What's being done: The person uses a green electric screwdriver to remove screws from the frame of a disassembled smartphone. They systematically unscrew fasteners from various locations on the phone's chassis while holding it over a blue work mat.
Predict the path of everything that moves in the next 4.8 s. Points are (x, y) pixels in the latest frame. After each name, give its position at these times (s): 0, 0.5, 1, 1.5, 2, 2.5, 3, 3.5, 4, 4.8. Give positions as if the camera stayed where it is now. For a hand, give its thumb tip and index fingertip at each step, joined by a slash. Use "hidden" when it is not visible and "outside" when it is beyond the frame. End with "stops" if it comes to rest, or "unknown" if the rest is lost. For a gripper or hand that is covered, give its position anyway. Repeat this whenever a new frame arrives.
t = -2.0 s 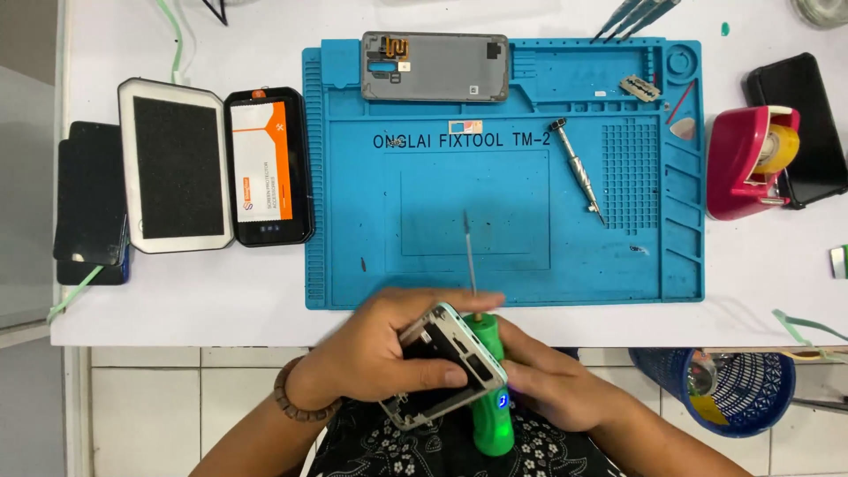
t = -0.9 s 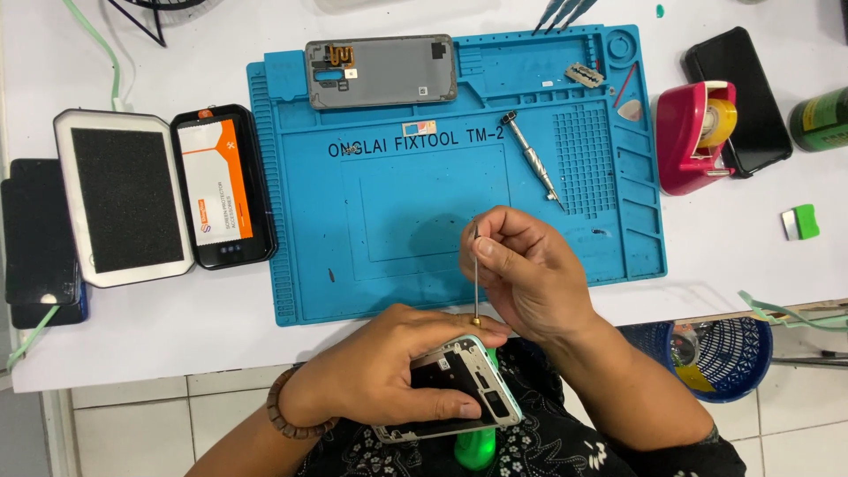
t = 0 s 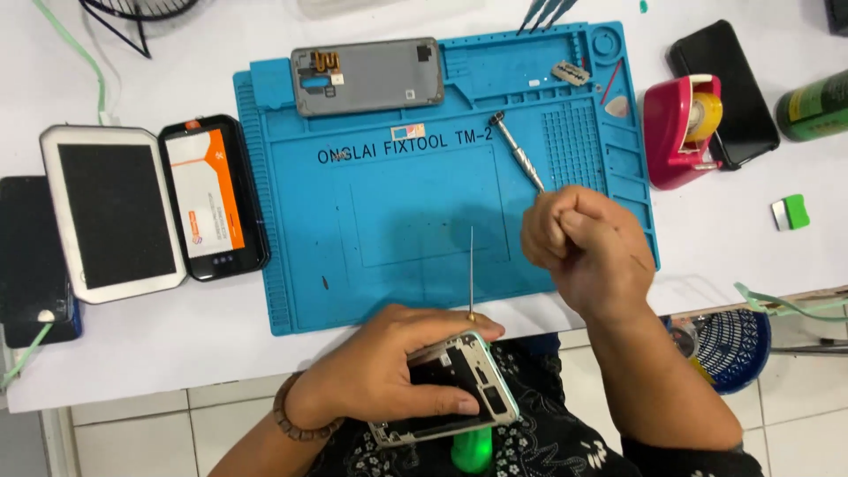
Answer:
green electric screwdriver: (473, 397) (486, 389) (497, 370) (459, 246) (478, 243) (512, 190) (474, 263) (459, 279) (465, 266) (464, 262)
white opened smartphone chassis: (443, 388) (452, 379) (449, 377) (409, 323) (402, 324) (363, 255) (278, 272) (255, 277) (261, 260) (279, 273)
left hand: (474, 398)/(499, 328) (479, 394)/(509, 328) (476, 385)/(499, 302) (451, 328)/(409, 316) (449, 318)/(414, 306) (279, 376)/(335, 226) (339, 268)/(256, 224) (330, 266)/(222, 235) (323, 267)/(245, 226) (317, 243)/(282, 218)
right hand: (559, 219)/(562, 242) (643, 365)/(636, 340) (525, 379)/(449, 341) (427, 283)/(468, 223) (450, 286)/(454, 238) (465, 220)/(476, 180) (482, 274)/(442, 232) (465, 297)/(443, 257) (470, 282)/(451, 245) (467, 278)/(455, 241)

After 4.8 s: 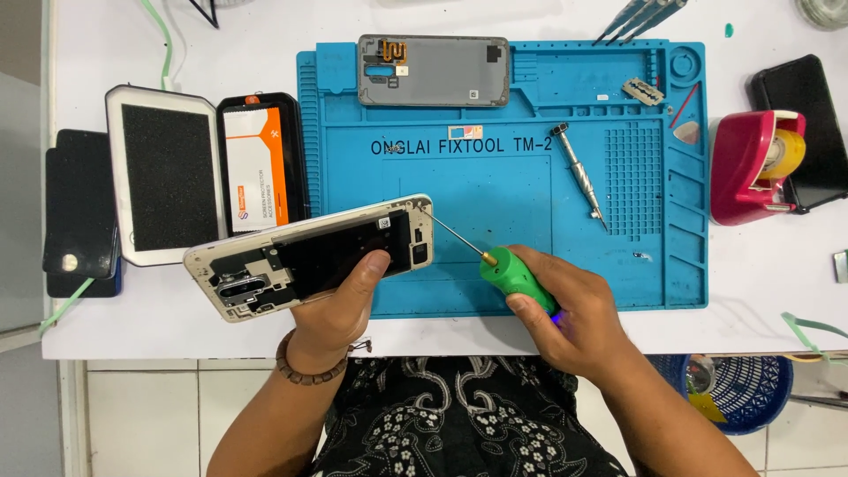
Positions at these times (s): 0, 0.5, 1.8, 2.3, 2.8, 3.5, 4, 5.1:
green electric screwdriver: (513, 277) (510, 272) (510, 274) (524, 283) (527, 285) (531, 280) (538, 282) (554, 282)
white opened smartphone chassis: (311, 257) (309, 258) (311, 254) (327, 260) (333, 265) (327, 266) (333, 264) (344, 260)
left hand: (352, 232)/(322, 202) (359, 229)/(335, 200) (359, 235)/(346, 209) (364, 234)/(356, 211) (366, 235)/(363, 214) (375, 256)/(378, 227) (375, 269)/(383, 243) (389, 269)/(391, 235)
right hand: (514, 293)/(505, 253) (509, 291)/(502, 250) (510, 291)/(502, 252) (525, 299)/(516, 257) (525, 302)/(515, 258) (530, 298)/(519, 256) (538, 297)/(527, 254) (555, 299)/(540, 257)

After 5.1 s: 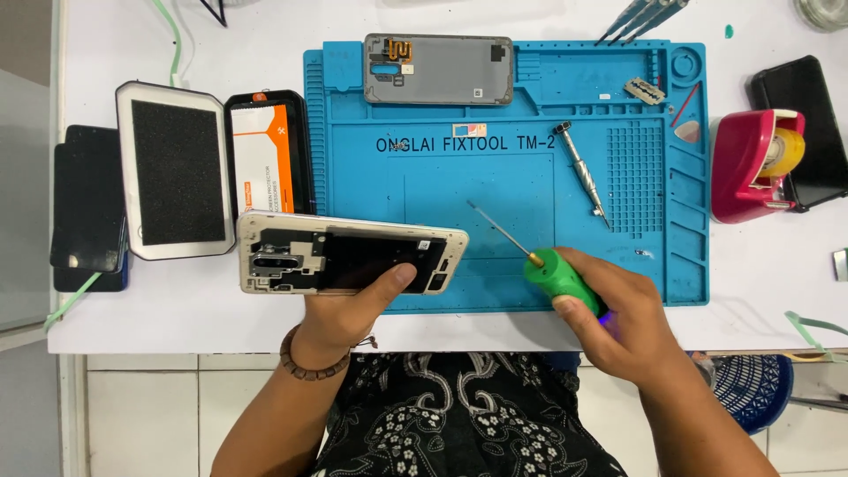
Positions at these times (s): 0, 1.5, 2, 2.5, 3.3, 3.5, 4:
green electric screwdriver: (558, 278) (547, 323) (490, 392) (496, 414) (499, 421) (493, 407) (626, 327)
white opened smartphone chassis: (351, 254) (433, 252) stops
left hand: (396, 265)/(398, 231) (462, 282)/(448, 204) (459, 280)/(461, 269) (504, 337)/(497, 355) (517, 336)/(503, 355) (500, 330)/(487, 349) (544, 296)/(514, 217)
right hand: (559, 295)/(544, 254) (566, 325)/(517, 287) (502, 408)/(469, 361) (527, 296)/(518, 286) (693, 241)/(692, 261) (613, 382)/(613, 377) (613, 344)/(592, 324)

